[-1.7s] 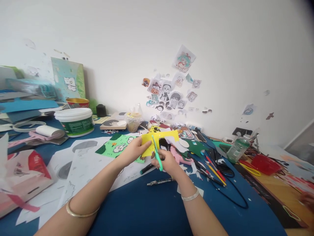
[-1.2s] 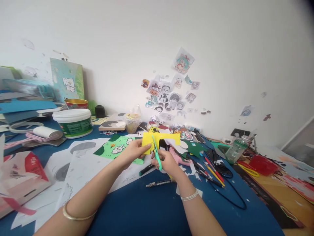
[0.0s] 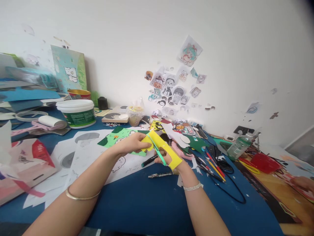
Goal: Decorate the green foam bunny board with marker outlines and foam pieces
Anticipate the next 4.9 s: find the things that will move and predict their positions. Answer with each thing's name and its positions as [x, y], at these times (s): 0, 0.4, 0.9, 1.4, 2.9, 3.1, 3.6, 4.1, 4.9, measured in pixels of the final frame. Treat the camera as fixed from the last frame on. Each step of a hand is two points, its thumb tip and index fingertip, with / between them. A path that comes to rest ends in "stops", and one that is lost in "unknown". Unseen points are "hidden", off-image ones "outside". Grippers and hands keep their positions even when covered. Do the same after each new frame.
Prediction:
green-handled scissors: [158, 151] [163, 145] [157, 151] [178, 163] [163, 146] [163, 146] [162, 148] [162, 149] [163, 147]
L-shaped yellow foam sheet: [157, 141] [162, 132] [149, 124] [148, 124] [158, 136] [158, 136] [160, 137] stops
left hand: [154, 146]/[146, 147] [161, 141]/[159, 144] [146, 125]/[144, 129] [144, 126]/[142, 128] [157, 138]/[155, 142] [157, 138]/[155, 142] [158, 138]/[155, 143] [158, 140]/[152, 147] [161, 138]/[155, 147]
right hand: [154, 154]/[155, 150] [153, 150]/[158, 146] [158, 155]/[150, 160] [190, 167]/[169, 174] [159, 150]/[157, 156] [158, 152]/[157, 155] [157, 158]/[158, 157] [157, 160]/[156, 156] [157, 155]/[157, 153]

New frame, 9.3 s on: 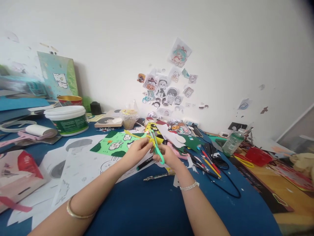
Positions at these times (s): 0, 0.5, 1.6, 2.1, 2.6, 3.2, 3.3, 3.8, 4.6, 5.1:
L-shaped yellow foam sheet: [152, 139] [149, 139] [146, 138] [145, 137] [143, 137] [142, 137] [142, 137] [144, 137] [148, 139] [149, 139]
left hand: [154, 142]/[149, 150] [153, 142]/[146, 149] [152, 142]/[147, 149] [153, 141]/[148, 147] [151, 141]/[143, 149] [152, 140]/[143, 149] [151, 140]/[143, 149] [153, 141]/[146, 151] [155, 141]/[151, 148] [155, 142]/[151, 151]

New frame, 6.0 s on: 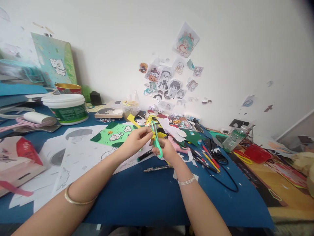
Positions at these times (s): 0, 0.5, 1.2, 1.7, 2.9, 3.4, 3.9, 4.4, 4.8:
green-handled scissors: [157, 142] [156, 144] [158, 138] [160, 138] [165, 145] stops
small yellow foam flower cutout: hidden hidden [149, 129] [153, 131] [162, 135] [155, 134] [150, 135] [152, 137] [156, 137]
pink hot glue gun: [177, 146] [177, 146] [177, 146] [177, 146] [177, 146] [177, 146] [175, 145] [179, 139] [178, 138]
left hand: [154, 133]/[150, 141] [153, 134]/[147, 141] [151, 132]/[149, 135] [149, 135]/[149, 136] [130, 124]/[135, 119] [155, 137]/[153, 134] [151, 135]/[150, 136] [154, 138]/[152, 139] [156, 139]/[154, 140]
right hand: [150, 151]/[150, 147] [148, 153]/[150, 148] [151, 146]/[155, 137] [156, 146]/[164, 130] [161, 133]/[161, 136] [163, 136]/[159, 138] [177, 150]/[173, 142] [175, 141]/[175, 142] [173, 140]/[174, 142]

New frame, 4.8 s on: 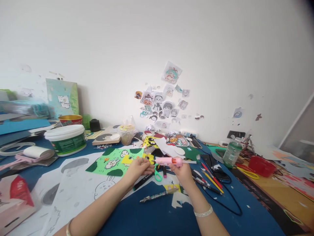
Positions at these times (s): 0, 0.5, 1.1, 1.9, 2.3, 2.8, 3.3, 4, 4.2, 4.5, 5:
L-shaped yellow foam sheet: [144, 157] [144, 157] [144, 157] [144, 157] [128, 164] [160, 160] [158, 164] [150, 167] [158, 164] [167, 160] [155, 181]
small yellow foam flower cutout: [152, 161] [151, 161] [151, 160] [133, 147] [124, 143] [124, 144] [124, 147] [127, 147] [116, 147] [117, 145] [122, 155]
pink hot glue gun: [170, 161] [171, 161] [173, 161] [177, 167] stops
left hand: [153, 162]/[151, 163] [152, 162]/[151, 163] [153, 161]/[151, 163] [135, 149]/[133, 150] [125, 145]/[125, 146] [124, 147]/[125, 148] [125, 148]/[124, 151] [128, 148]/[127, 149] [119, 143]/[119, 145] [115, 148]/[116, 149] [125, 172]/[128, 175]
right hand: [169, 162]/[170, 164] [170, 162]/[171, 162] [170, 161]/[172, 161] [153, 152]/[152, 157] [137, 168]/[136, 162] [169, 161]/[165, 161] [160, 148]/[163, 149] [163, 141]/[164, 147] [204, 140]/[201, 148] [175, 140]/[173, 143] [151, 168]/[154, 171]

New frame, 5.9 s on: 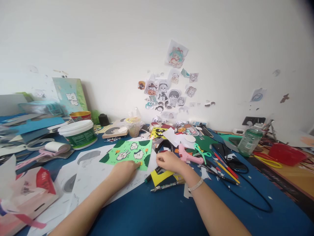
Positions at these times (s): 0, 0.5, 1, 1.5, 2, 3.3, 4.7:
small yellow foam flower cutout: [139, 164] [138, 165] [134, 167] stops
green foam bunny board: [128, 153] [128, 153] [128, 153] [128, 153] [128, 153] [132, 157] [116, 172]
right hand: [160, 162]/[164, 164] [160, 163]/[163, 165] [166, 143]/[170, 150] [195, 131]/[177, 135] [214, 139]/[209, 139] unknown

